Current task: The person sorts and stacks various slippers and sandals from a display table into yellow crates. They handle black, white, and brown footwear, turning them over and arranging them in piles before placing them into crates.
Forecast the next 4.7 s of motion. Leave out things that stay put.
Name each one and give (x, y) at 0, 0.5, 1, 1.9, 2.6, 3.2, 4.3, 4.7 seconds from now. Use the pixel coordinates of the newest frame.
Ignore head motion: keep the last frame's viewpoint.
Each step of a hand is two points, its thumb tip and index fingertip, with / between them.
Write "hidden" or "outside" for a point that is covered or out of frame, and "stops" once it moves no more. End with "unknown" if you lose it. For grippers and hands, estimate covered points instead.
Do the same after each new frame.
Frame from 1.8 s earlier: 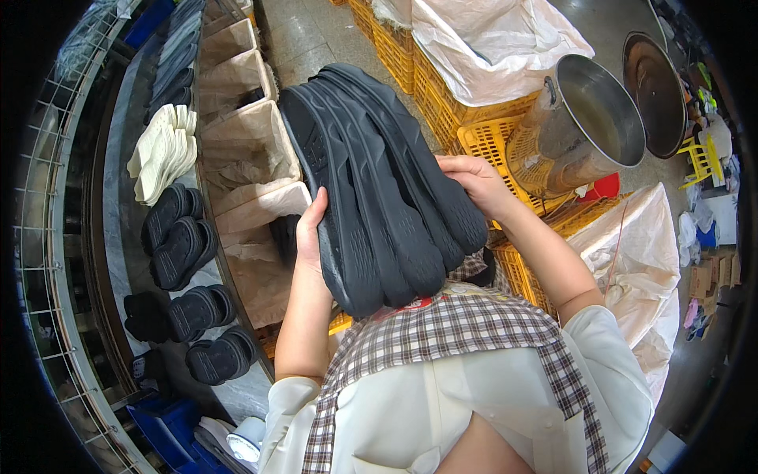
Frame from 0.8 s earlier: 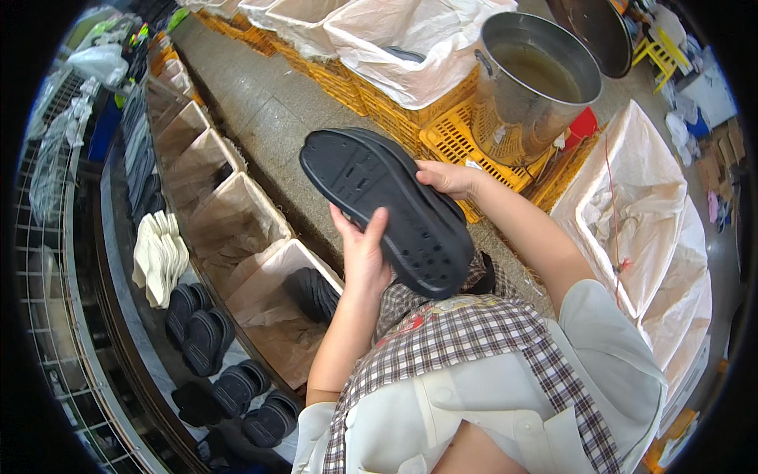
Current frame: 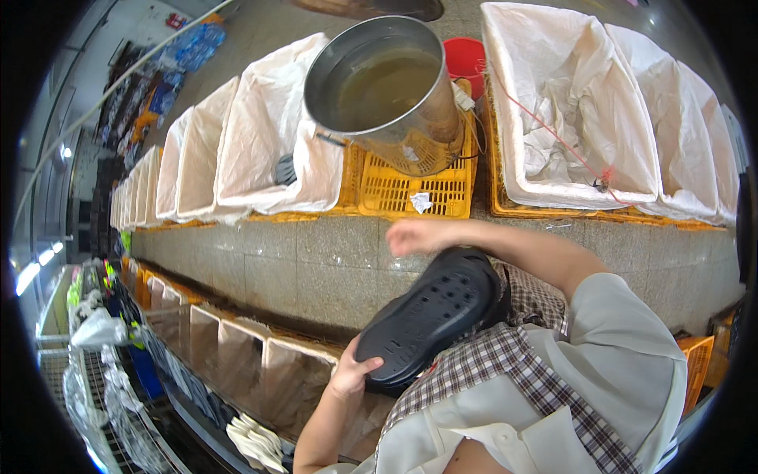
stack of black shoe soles: (429, 318) (310, 97) (349, 94) (349, 90) (303, 73) (280, 87) (540, 182) (557, 182)
left hand: (380, 361)/(371, 330) (268, 135)/(245, 107) (317, 97)/(329, 72) (326, 103)/(337, 85) (253, 114)/(250, 79) (246, 136)/(210, 122) (510, 199)/(514, 169) (535, 204)/(530, 169)
right hand: (398, 253)/(396, 248) (571, 185)/(580, 167) (494, 235)/(496, 215) (499, 277)/(502, 257) (519, 296)/(523, 280) (565, 246)/(566, 231) (615, 174)/(618, 164) (617, 181)/(619, 174)

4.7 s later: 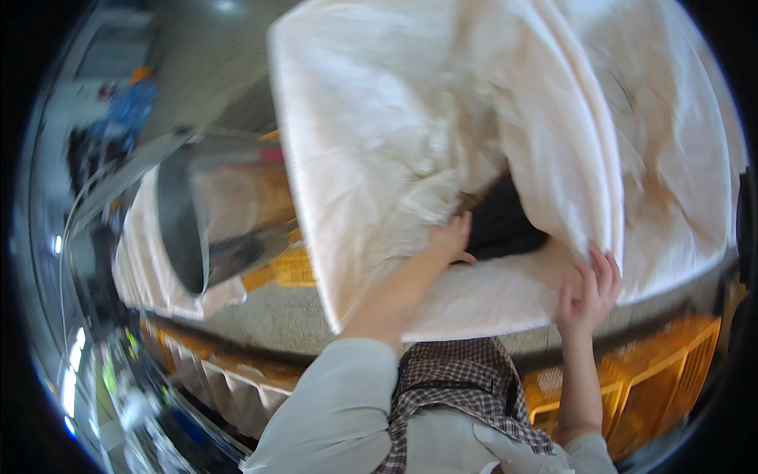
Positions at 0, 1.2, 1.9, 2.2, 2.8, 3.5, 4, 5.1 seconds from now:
left hand: (472, 264)/(463, 213) outside outside outside outside outside outside outside
right hand: (575, 277)/(580, 264) outside outside outside outside (380, 471)/(378, 472) (384, 467)/(383, 467) outside

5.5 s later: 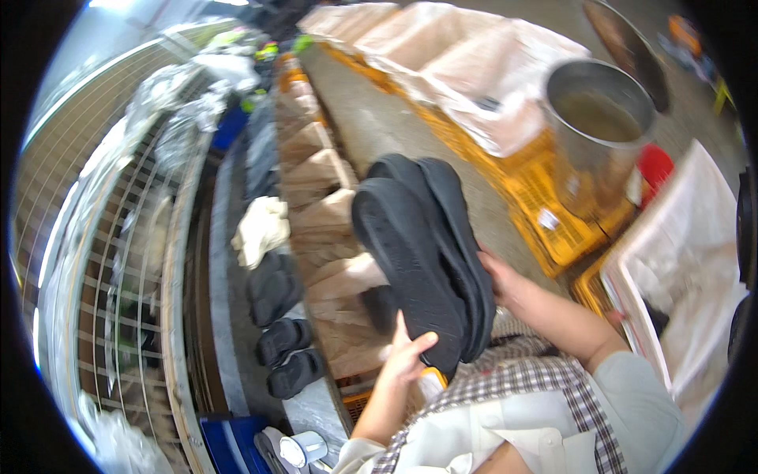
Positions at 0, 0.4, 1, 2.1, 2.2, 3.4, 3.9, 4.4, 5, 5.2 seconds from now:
stack of black shoe soles: (424, 258) (528, 253) (507, 266) (475, 245) (474, 244) (473, 230) (579, 169) (607, 99) (588, 117) (586, 121)
right hand: (467, 251)/(451, 239) (537, 268)/(532, 228) (530, 308)/(553, 236) (518, 266)/(525, 233) (518, 266)/(527, 232) (515, 294)/(560, 241) (598, 243)/(610, 212) (636, 113)/(642, 95) (598, 116)/(590, 106) (597, 119)/(589, 110)

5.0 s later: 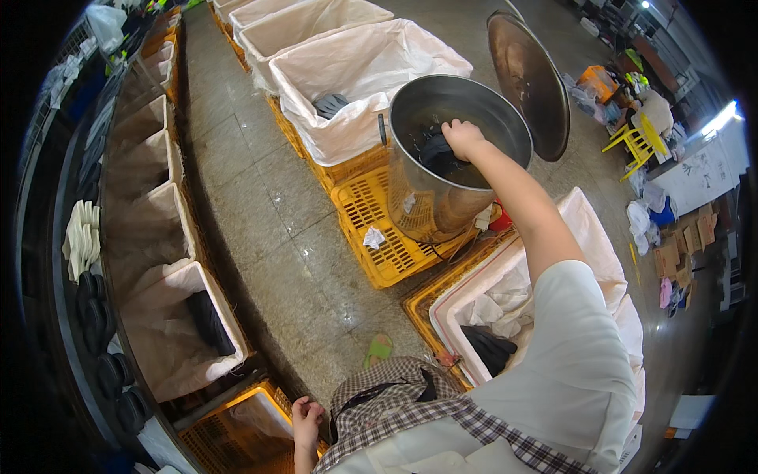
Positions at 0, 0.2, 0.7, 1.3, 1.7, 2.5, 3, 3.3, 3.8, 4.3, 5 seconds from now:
stack of black shoe soles: (438, 148) (435, 152) (481, 143) (519, 186) (589, 300) (483, 324) (495, 332) (495, 332) hidden hidden hidden
left hand: (314, 405)/(307, 399) (321, 412)/(315, 406) (331, 432)/(324, 425) outside/(356, 473) (375, 465)/(368, 458) outside outside outside unknown
right hand: (457, 143)/(450, 129) (455, 146)/(448, 133) (517, 122)/(513, 100) (558, 166)/(565, 140) (602, 284)/(625, 262) (486, 338)/(502, 310) (503, 295)/(512, 287) (507, 291)/(508, 280) outside outside outside

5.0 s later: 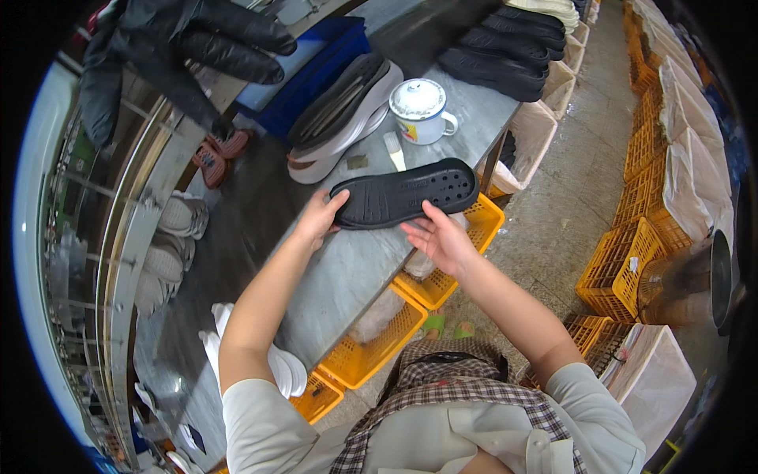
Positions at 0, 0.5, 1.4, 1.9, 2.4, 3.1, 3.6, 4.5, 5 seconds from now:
black shoe sole: (403, 196) (327, 98) (333, 103) stops
stack of brown shoe soles: (219, 154) (219, 154) (219, 154) (219, 154) (210, 144) (227, 170) (439, 404) (396, 450) (385, 451)
left hand: (349, 197)/(335, 195) (271, 139)/(273, 132) (273, 132)/(266, 134) (221, 185)/(208, 176) (204, 162)/(206, 159) (218, 195)/(223, 190) (417, 444)/(396, 400) (343, 420)/(382, 398) unknown
right hand: (426, 201)/(414, 206) (434, 302)/(433, 283) (439, 314)/(438, 304) (451, 330)/(456, 322) (454, 322)/(458, 317) (469, 333)/(474, 322) (480, 394)/(455, 353) outside/(432, 419) outside/(426, 422)

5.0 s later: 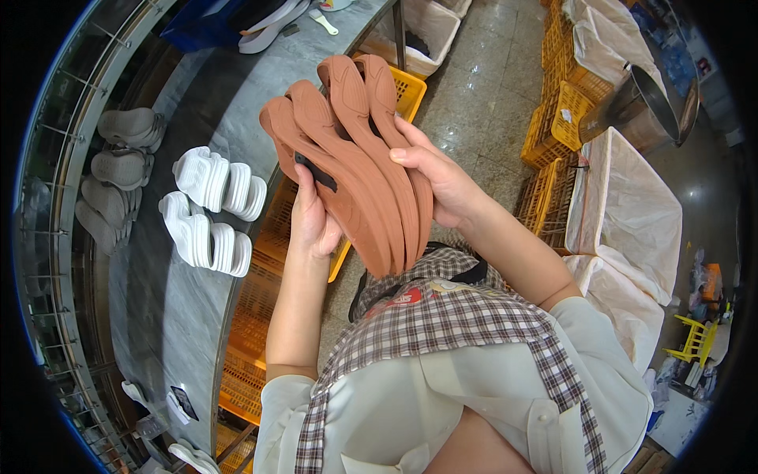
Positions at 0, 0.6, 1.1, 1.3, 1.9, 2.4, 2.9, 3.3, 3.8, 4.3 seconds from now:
stack of brown shoe soles: (355, 164) (350, 169) (348, 161) (352, 160) (361, 155) (362, 152) (358, 181) (358, 184) (361, 188) (343, 192)
right hand: (395, 150)/(387, 120) (399, 167)/(388, 126) (397, 185)/(385, 147) (401, 193)/(388, 152) (411, 213)/(398, 151) (409, 208)/(400, 137) (423, 183)/(403, 154) (428, 191)/(409, 160) (435, 199)/(414, 174) (456, 193)/(409, 155)

